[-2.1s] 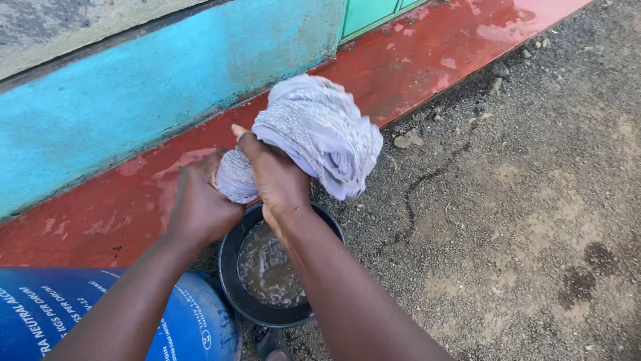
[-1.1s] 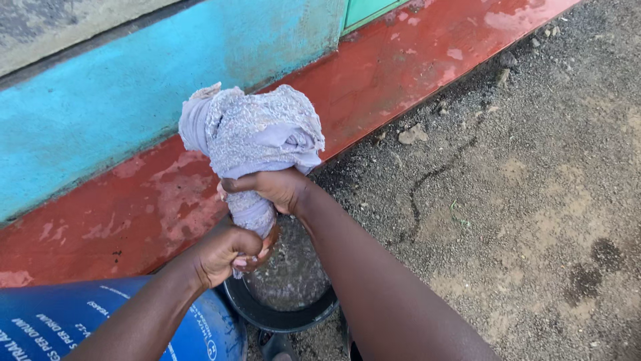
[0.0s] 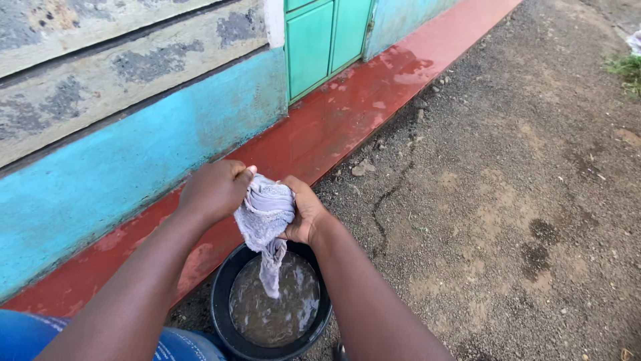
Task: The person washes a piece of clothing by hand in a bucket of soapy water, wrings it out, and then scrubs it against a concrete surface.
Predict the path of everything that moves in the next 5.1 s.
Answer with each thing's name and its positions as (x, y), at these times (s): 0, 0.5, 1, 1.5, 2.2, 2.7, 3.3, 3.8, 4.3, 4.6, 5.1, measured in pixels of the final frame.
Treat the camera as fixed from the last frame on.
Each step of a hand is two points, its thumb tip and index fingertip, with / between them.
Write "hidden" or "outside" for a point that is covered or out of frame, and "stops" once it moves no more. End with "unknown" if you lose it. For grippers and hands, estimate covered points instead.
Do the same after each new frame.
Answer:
lavender and grey cloth garment: (263, 216) (272, 261) (303, 360) outside outside outside hidden hidden outside outside outside
left hand: (256, 170)/(245, 185) (231, 204)/(245, 211) (226, 242)/(236, 244) outside outside outside unknown
right hand: (278, 180)/(258, 189) (285, 207)/(281, 223) (267, 330)/(247, 301) outside/(190, 359) outside outside unknown

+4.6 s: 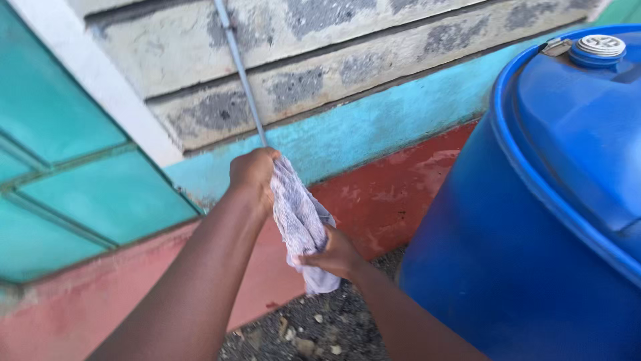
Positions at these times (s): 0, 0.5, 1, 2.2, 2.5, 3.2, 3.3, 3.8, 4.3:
lavender and grey cloth garment: (302, 223) (294, 200) (347, 152) (357, 188) (358, 190) (352, 207) (351, 207) (344, 216) (343, 223)
left hand: (276, 146)/(277, 147) (279, 114)/(280, 127) (330, 94)/(336, 100) (323, 203)/(324, 194) (321, 204)/(314, 195) (327, 220)/(320, 208) (330, 225)/(322, 213) (330, 234)/(317, 221) (322, 251)/(316, 250)
right hand: (297, 255)/(308, 216) (322, 213)/(328, 210) (391, 153)/(395, 152) (337, 209)/(350, 192) (340, 216)/(342, 198) (345, 236)/(345, 220) (350, 237)/(347, 223) (347, 248)/(343, 233) (349, 244)/(348, 244)

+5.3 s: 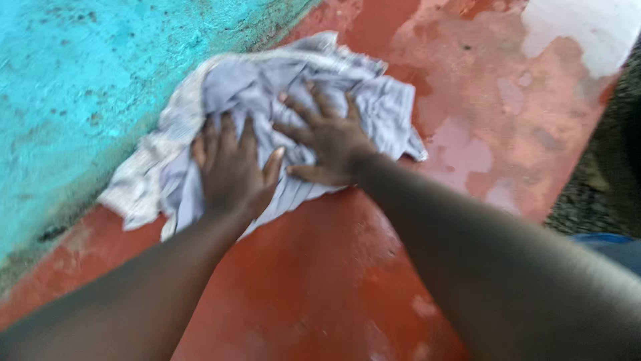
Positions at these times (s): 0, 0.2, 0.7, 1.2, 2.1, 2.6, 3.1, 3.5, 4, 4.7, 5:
lavender and grey cloth garment: (270, 120) (270, 133) (278, 131) (268, 249) (164, 354) outside outside outside outside outside hidden
left hand: (279, 158)/(245, 121) (274, 168)/(250, 125) (257, 172)/(244, 124) outside/(275, 289) outside outside outside outside outside outside unknown
right hand: (292, 178)/(275, 128) (292, 178)/(274, 127) (264, 241)/(294, 161) (354, 305)/(319, 259) outside outside outside outside outside outside unknown

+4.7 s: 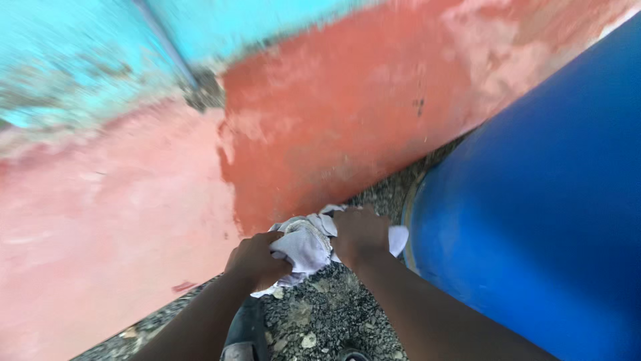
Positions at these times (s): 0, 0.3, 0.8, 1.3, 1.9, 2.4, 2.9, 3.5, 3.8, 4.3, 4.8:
lavender and grey cloth garment: (306, 248) (288, 268) outside outside hidden outside outside outside outside (639, 78) (545, 96)
left hand: (287, 267)/(286, 239) (265, 296)/(260, 255) outside outside unknown
right hand: (337, 240)/(339, 221) (334, 256)/(335, 225) outside/(429, 357) outside unknown

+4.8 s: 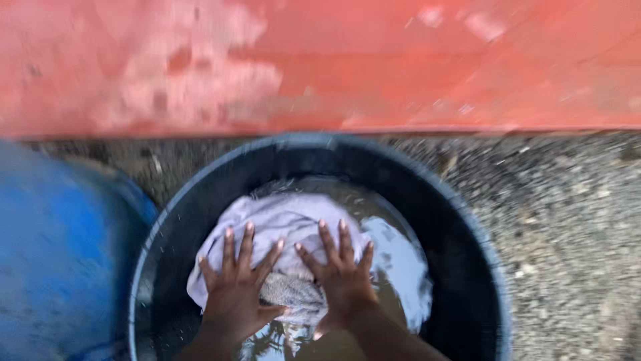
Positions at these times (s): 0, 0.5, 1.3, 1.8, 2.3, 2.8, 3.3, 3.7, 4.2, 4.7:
lavender and grey cloth garment: (280, 251) (298, 269) (304, 264) (313, 267) (320, 291) (358, 336) (286, 345) (337, 348) outside (320, 337)
left hand: (289, 312)/(283, 244) (294, 306)/(272, 249) (282, 259)/(274, 229) (302, 284)/(263, 238) (298, 346)/(314, 304) (321, 314)/(311, 329) (301, 307)/(258, 261) outside/(373, 360) (271, 322)/(266, 306) (168, 312)/(187, 298)
right hand: (316, 332)/(298, 242) (348, 319)/(322, 259) (324, 275)/(315, 231) (320, 294)/(312, 263) (367, 260)/(321, 302) (372, 332)/(333, 331) (308, 348)/outside (347, 295)/(312, 319) (332, 325)/(310, 346) outside/(404, 339)

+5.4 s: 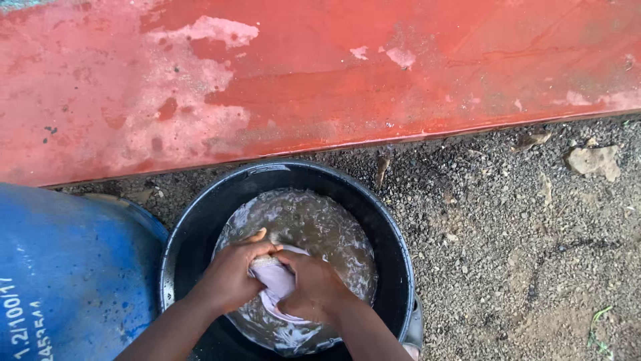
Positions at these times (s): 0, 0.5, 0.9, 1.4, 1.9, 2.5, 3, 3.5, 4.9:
lavender and grey cloth garment: (277, 281) (281, 278) (269, 273) (284, 279) (255, 290) (299, 249) (301, 262) (256, 244) (177, 258)
left hand: (271, 277)/(283, 246) (271, 282)/(276, 256) (250, 231)/(239, 226) (264, 280)/(269, 261) (232, 262)/(247, 265) (260, 240)/(263, 215) (277, 230)/(263, 203) (213, 263)/(210, 241) (19, 286)/(16, 240)
right hand: (281, 309)/(271, 268) (309, 289)/(315, 270) (299, 279)/(306, 267) (279, 290)/(270, 258) (306, 298)/(316, 267) (321, 223)/(331, 206) (324, 224)/(327, 219) (297, 277)/(301, 255) (293, 282)/(301, 250)

